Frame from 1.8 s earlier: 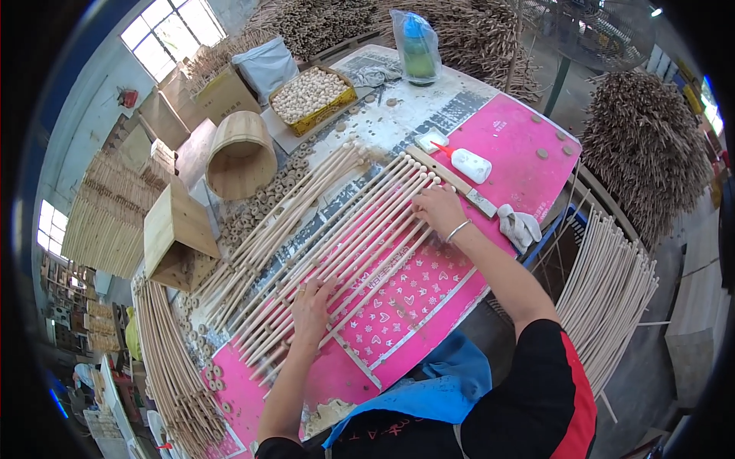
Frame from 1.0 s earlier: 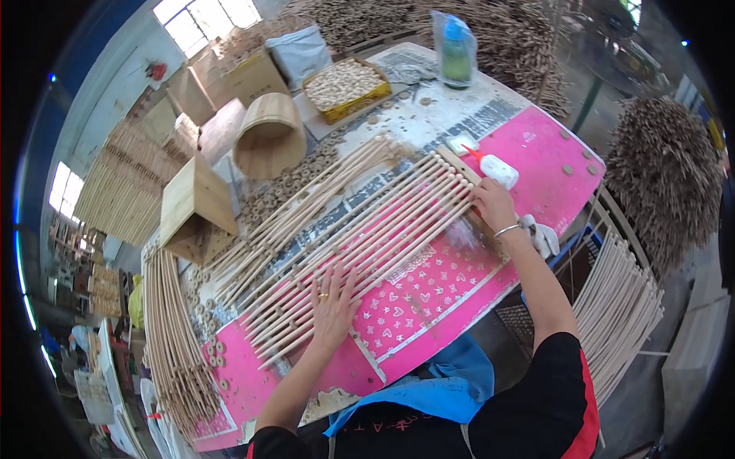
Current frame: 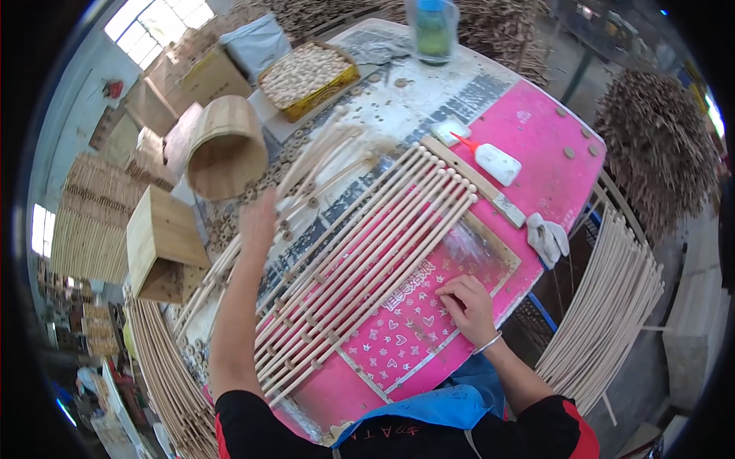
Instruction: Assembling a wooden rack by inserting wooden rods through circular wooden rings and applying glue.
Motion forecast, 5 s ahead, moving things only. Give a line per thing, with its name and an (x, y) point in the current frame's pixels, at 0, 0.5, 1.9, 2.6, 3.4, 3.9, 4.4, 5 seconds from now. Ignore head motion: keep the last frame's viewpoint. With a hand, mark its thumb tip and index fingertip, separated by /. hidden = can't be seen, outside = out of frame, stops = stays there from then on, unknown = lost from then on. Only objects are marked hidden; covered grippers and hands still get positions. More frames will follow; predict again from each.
bunch of ball-tipped wooden rods: (260, 218) (218, 193) (377, 304) (396, 318) (392, 326) (389, 319) (403, 326) (399, 328)
left hand: (268, 211)/(269, 193) (222, 188)/(228, 159) (387, 298)/(399, 271) (414, 320)/(415, 290) (351, 319)/(357, 297) (363, 321)/(370, 302) (375, 346)/(372, 323) (361, 361)/(367, 337)
right hand: (443, 298)/(442, 294) (428, 291)/(429, 288) (465, 280)/(462, 274) (491, 270)/(492, 260) (434, 278)/(428, 270) (435, 263)/(431, 262) (496, 235)/(491, 221) (479, 219)/(480, 211)

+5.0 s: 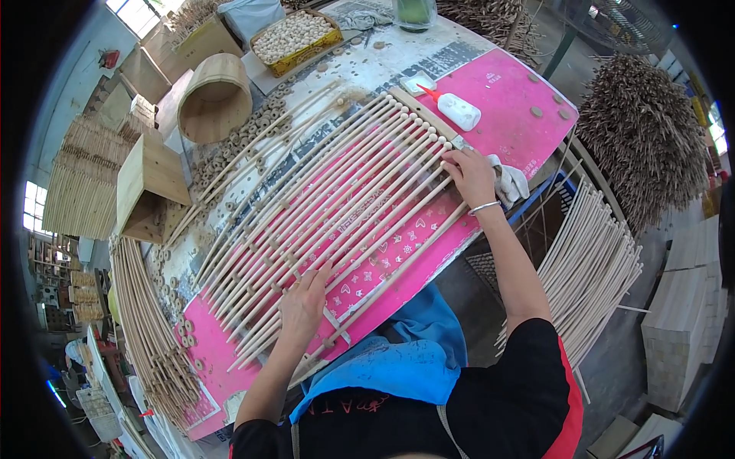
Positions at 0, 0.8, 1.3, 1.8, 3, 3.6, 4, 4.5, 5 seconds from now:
row of ball-tipped wooden rods: (316, 212) (316, 212) (325, 214) (337, 204) stops
bunch of ball-tipped wooden rods: (361, 262) (357, 254) (358, 249) (364, 239) stops
small bunch of wooden rods: (246, 156) (246, 156) (246, 156) (246, 156) (254, 156) (254, 169) (237, 149) (367, 264) (373, 257)
left hand: (320, 290)/(328, 266) (342, 286)/(353, 261) (346, 275)/(354, 252) (275, 186)/(274, 165) (273, 157)/(280, 135) (268, 166)/(266, 155) (244, 143)/(244, 141) (375, 266)/(379, 258) (382, 259)/(381, 248)
right hand: (446, 166)/(447, 158) (441, 221)/(438, 214) (430, 201)/(430, 197) (436, 213)/(434, 208) unknown

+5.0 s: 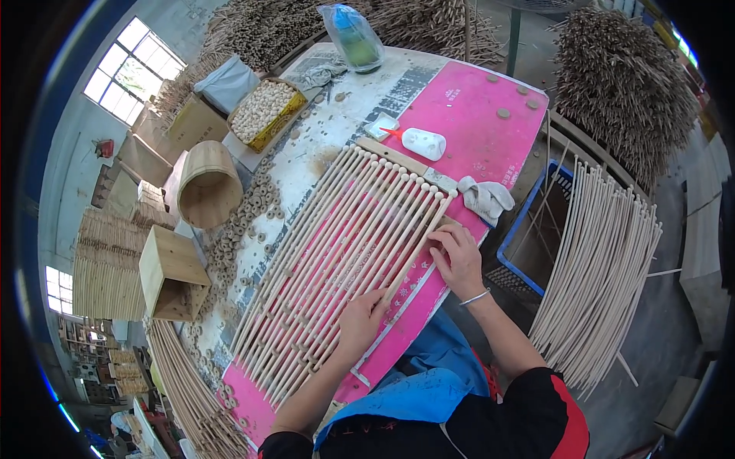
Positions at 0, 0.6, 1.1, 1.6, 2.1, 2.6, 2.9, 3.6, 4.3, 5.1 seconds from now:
small bunch of wooden rods: (379, 303) (390, 308) (390, 308) (390, 308) (390, 308) (390, 308) (390, 308) (390, 308) (400, 309) (405, 310)
ball-tipped wooden rod: (381, 301) (269, 263) (265, 249) (279, 236) (281, 241) (278, 241) (281, 241) (281, 235) stops
left hand: (387, 303)/(385, 293) (273, 265)/(273, 259) (274, 240)/(276, 235) (290, 224)/(292, 213) (293, 230)/(299, 214) (292, 232)/(297, 216) (299, 235)/(292, 220) (332, 241)/(332, 229) (306, 218)/(300, 198) (312, 206)/(310, 203)
right hand: (434, 251)/(433, 236) (427, 246)/(424, 239) (433, 244)/(429, 235) (435, 247)/(430, 237) (436, 245)/(432, 236) (435, 245)/(430, 236) (441, 226)/(439, 215) (396, 173)/(385, 163) (428, 194)/(418, 180) (426, 276)/(418, 238)

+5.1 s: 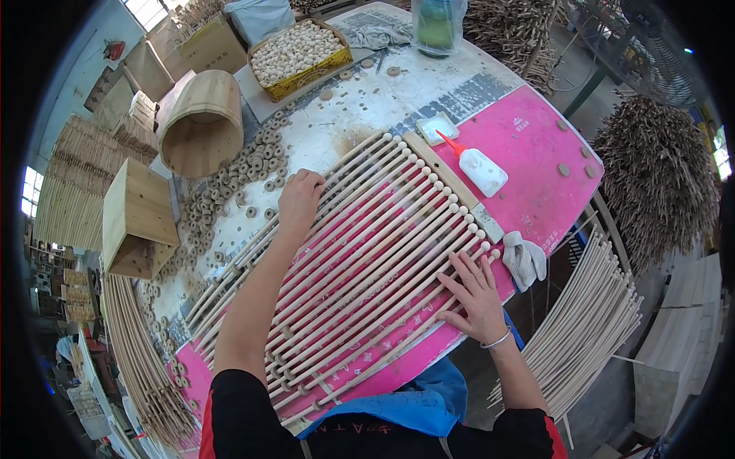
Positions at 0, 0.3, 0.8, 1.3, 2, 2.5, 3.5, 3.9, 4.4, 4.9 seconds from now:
white glue bottle with red nozzle: (481, 171) (481, 171) (481, 171) (476, 165) (417, 146) (407, 145) (409, 153) (412, 160) (419, 168) (426, 177)
ball-tipped wooden rod: (283, 215) (289, 210) (286, 215) (268, 229) stops
left hand: (322, 188)/(321, 183) (323, 187)/(324, 176) (312, 213)/(299, 187) (319, 215)/(301, 188) (323, 215)/(305, 189) stops
right hand: (436, 317)/(441, 274) (436, 314)/(441, 271) (427, 306)/(432, 263) (472, 185)/(492, 154) (425, 158)/(430, 129) (417, 155)/(418, 129) (417, 163)/(422, 138) (421, 169)/(424, 146) (427, 178)/(430, 153) (435, 186)/(439, 162)

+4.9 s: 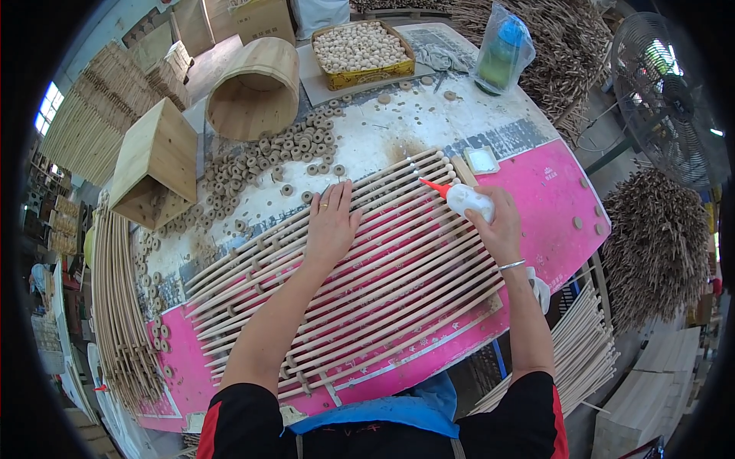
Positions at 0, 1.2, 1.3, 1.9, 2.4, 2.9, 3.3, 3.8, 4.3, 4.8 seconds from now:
white glue bottle with red nozzle: (467, 202) (478, 224) (480, 226) (483, 238) (486, 250) (492, 259) (495, 266) (497, 275) (496, 272) (502, 281)
right hand: (471, 212)/(480, 191) (479, 235)/(491, 214) (481, 237)/(494, 217) (484, 250)/(497, 229) (486, 262)/(500, 241) (492, 272)/(506, 253) (494, 278)/(509, 260) (496, 286)/(511, 268) (494, 285)/(510, 266) (498, 293)/(516, 275)

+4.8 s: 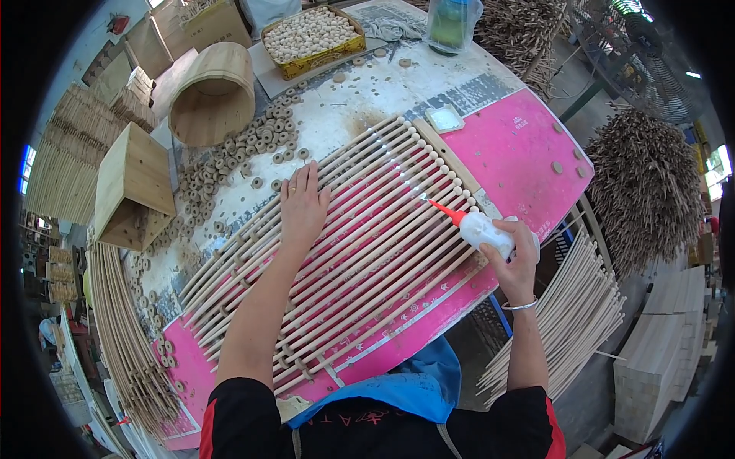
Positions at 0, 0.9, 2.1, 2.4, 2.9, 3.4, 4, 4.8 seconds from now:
white glue bottle with red nozzle: (485, 234) (484, 246) (496, 263) (498, 268) (502, 277) (505, 284) (507, 295) (515, 297)
right hand: (483, 247)/(498, 226) (484, 260)/(498, 238) (494, 277)/(510, 258) (495, 281)/(512, 262) (499, 289)/(515, 271) (502, 297)/(519, 279) (505, 308)/(522, 291) (514, 309)/(529, 292)

